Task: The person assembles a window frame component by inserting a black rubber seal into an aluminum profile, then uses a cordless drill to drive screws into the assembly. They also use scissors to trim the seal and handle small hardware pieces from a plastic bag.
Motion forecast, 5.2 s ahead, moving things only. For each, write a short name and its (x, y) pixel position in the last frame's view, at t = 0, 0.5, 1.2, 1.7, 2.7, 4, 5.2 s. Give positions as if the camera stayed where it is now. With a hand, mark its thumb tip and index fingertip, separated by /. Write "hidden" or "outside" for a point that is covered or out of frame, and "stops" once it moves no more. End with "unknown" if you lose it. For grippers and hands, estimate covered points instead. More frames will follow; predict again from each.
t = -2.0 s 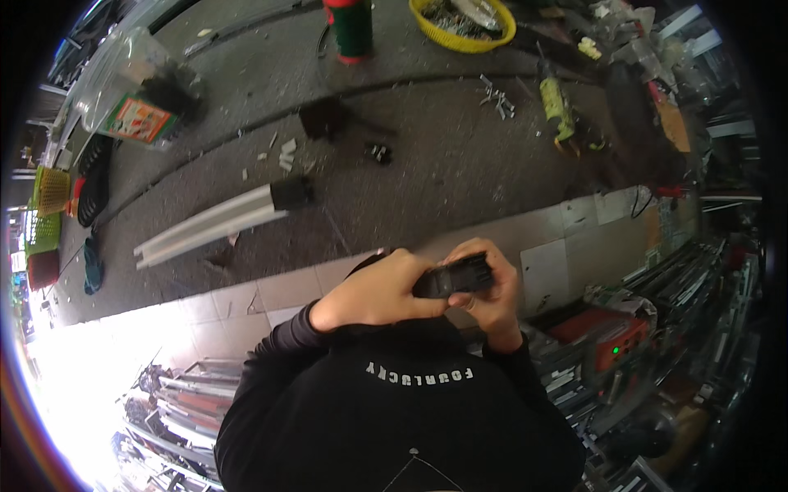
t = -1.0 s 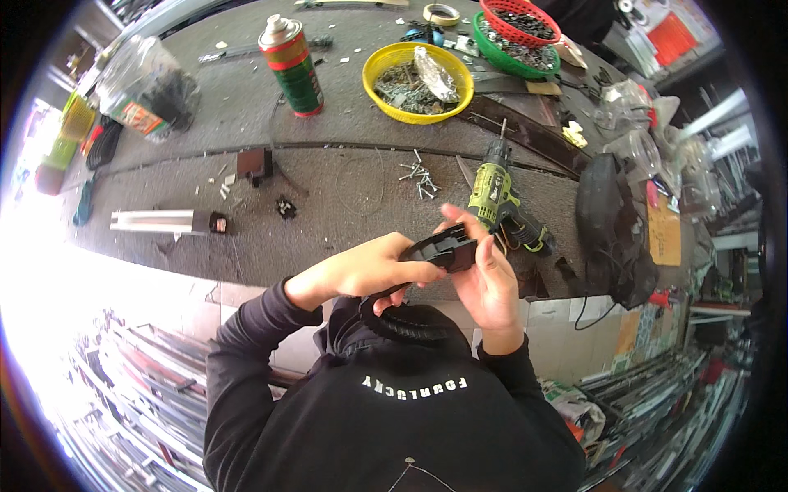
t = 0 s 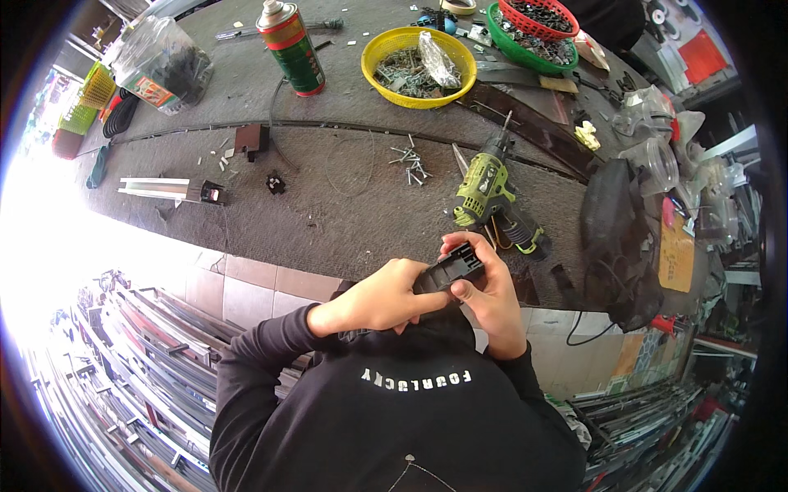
black segmented plastic chain strip: (441, 273) (444, 270) (450, 250) (440, 230) (404, 217) (387, 225) (398, 225)
green cordless drill: (489, 189) (489, 189) (489, 189) (489, 189) (533, 202) (537, 207) (537, 207)
left hand: (448, 299)/(425, 306) (456, 290)/(432, 302) (469, 258)/(447, 242) (425, 215)/(416, 236) (378, 189)/(368, 210) (363, 193)/(361, 204) (370, 200)/(366, 214)
right hand: (447, 281)/(447, 237) (455, 266)/(460, 235) (500, 243)/(472, 227) (496, 226)/(500, 202) (519, 256)/(510, 218) (398, 219)/(416, 205) (395, 198)/(390, 196)

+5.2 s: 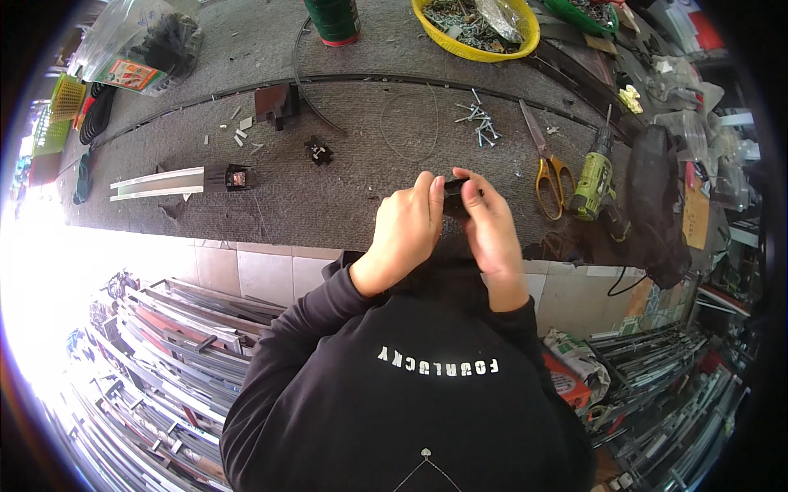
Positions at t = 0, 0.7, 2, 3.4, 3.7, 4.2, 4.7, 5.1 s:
black segmented plastic chain strip: (452, 197) (474, 209) (711, 344) (692, 228) (734, 244) stops
left hand: (439, 182)/(430, 194) (268, 94)/(322, 91) (706, 244)/(707, 245) (665, 206)/(652, 201) (712, 209)/(713, 199) (737, 249)/(736, 239) (725, 250)/(724, 244) (724, 251)/(724, 242)
right hand: (466, 178)/(452, 172) (493, 282)/(467, 266) (635, 321)/(632, 311) unknown

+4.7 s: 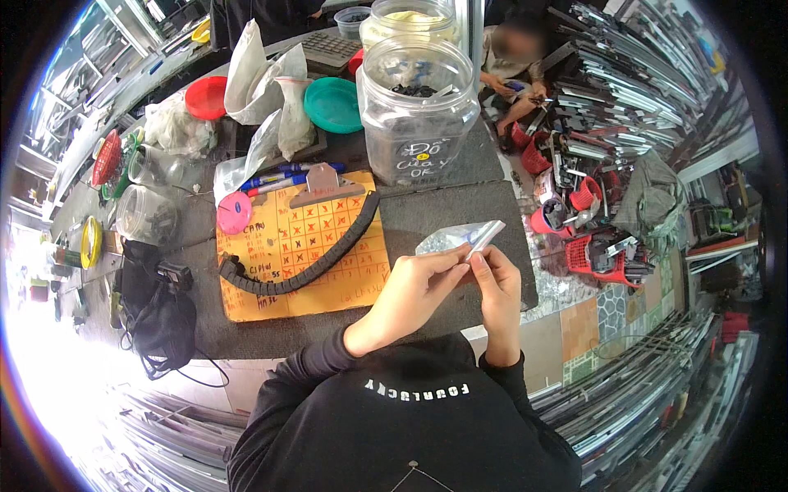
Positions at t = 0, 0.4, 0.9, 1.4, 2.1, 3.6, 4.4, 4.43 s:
black segmented plastic chain strip: (313, 272) (313, 272) (313, 272) (313, 272) (312, 274) (303, 259) stops
clear zip bag of small screws: (458, 241) (452, 242) (448, 248) (477, 261) (453, 269) (469, 270) stops
left hand: (464, 269)/(467, 251) (463, 272)/(466, 246) (426, 218)/(424, 202) (490, 233)/(490, 223) (388, 216)/(372, 201) (415, 275)/(421, 243) stops
right hand: (476, 254)/(464, 263) (471, 258)/(462, 263) (483, 260)/(480, 273) (468, 275)/(469, 263) (449, 262)/(453, 253) (445, 271)/(445, 265) (442, 277)/(440, 270) (442, 278)/(440, 270)

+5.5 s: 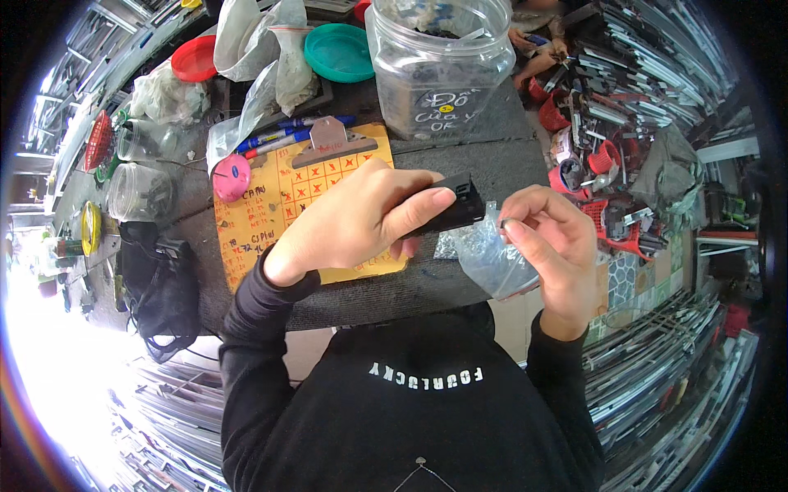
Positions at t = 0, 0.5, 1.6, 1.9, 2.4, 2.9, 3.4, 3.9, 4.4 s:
black segmented plastic chain strip: (425, 221) (424, 251) (448, 244) (444, 249) (444, 259) (447, 261) (314, 242) (322, 246) (320, 249)
clear zip bag of small screws: (489, 256) (489, 256) (489, 256) (489, 256) (489, 256) (489, 256) (472, 244) (466, 236) (466, 233)
small silver screw: (504, 230) (496, 233) (494, 231) (491, 229) (490, 241) (488, 243) hidden hidden hidden
left hand: (454, 207)/(432, 221) (466, 224)/(430, 257) (481, 229)/(442, 251) (479, 220)/(440, 257) (485, 232)/(436, 266) (484, 234)/(437, 266) (392, 186)/(374, 215) (380, 183)/(376, 215) (380, 188)/(376, 219)
right hand: (511, 232)/(513, 224) (500, 236)/(505, 232) (491, 238)/(511, 231) (497, 235)/(511, 229) (498, 248)/(509, 241) (494, 250)/(503, 242) (506, 285)/(500, 269) (485, 256)/(480, 243) (477, 250)/(475, 238)

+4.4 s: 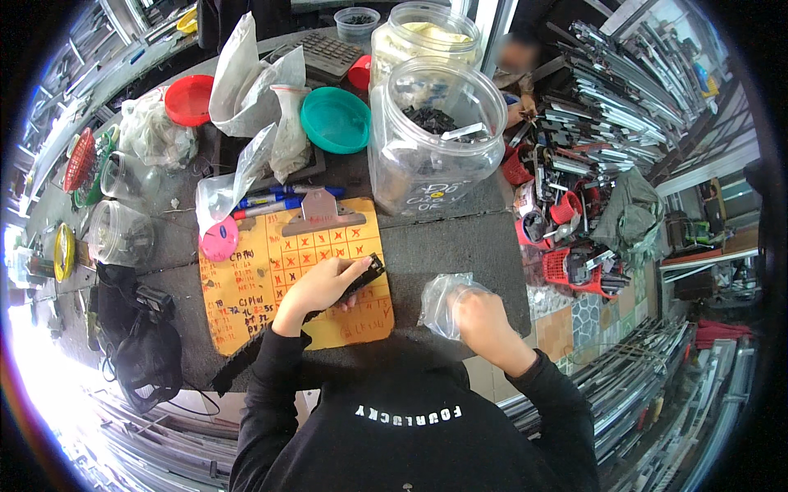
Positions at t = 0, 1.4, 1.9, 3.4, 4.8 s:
black segmented plastic chain strip: (308, 315) (308, 314) (310, 315) (281, 329) outside
clear zip bag of small screws: (448, 304) (449, 306) (455, 312) (606, 75) hidden
left hand: (367, 260)/(360, 287) (366, 257)/(357, 291) (369, 259)/(360, 275) (372, 256)/(359, 283) outside

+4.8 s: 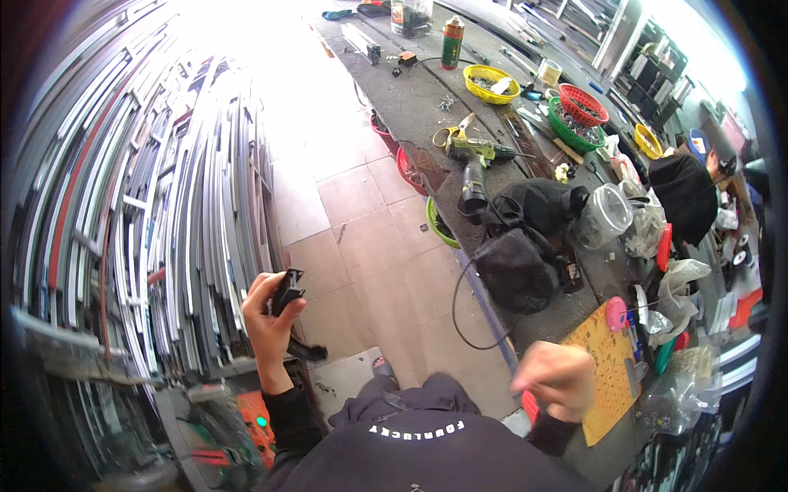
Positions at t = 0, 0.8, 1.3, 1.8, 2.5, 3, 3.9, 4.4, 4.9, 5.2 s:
black segmented plastic chain strip: (293, 322) (371, 59) (386, 59) (395, 109) stops
green cordless drill: (474, 156) (474, 156) (474, 156) (474, 156) (474, 156) (474, 156) (447, 171) (440, 207) (421, 155) (435, 158)
small silver screw: hidden (427, 134) (420, 147) (412, 160) (421, 152) (427, 145) (451, 128) (444, 134) (421, 139) (421, 139)
left hand: (312, 298)/(295, 279) (369, 43)/(373, 22) (403, 76)/(418, 66) (412, 151)/(427, 143) (408, 143)/(420, 143) (424, 137)/(431, 146) (448, 121)/(457, 128) (442, 126)/(451, 137) (416, 130)/(428, 150) (410, 130)/(427, 151)
right hand: (525, 395)/(516, 386) (427, 136)/(423, 134) (371, 95)/(374, 96) (406, 157)/(406, 159) (410, 146)/(406, 150) (459, 189)/(496, 176) (422, 172)/(423, 193) (407, 210)/(419, 228) (396, 177)/(411, 181) (402, 186)/(422, 179)

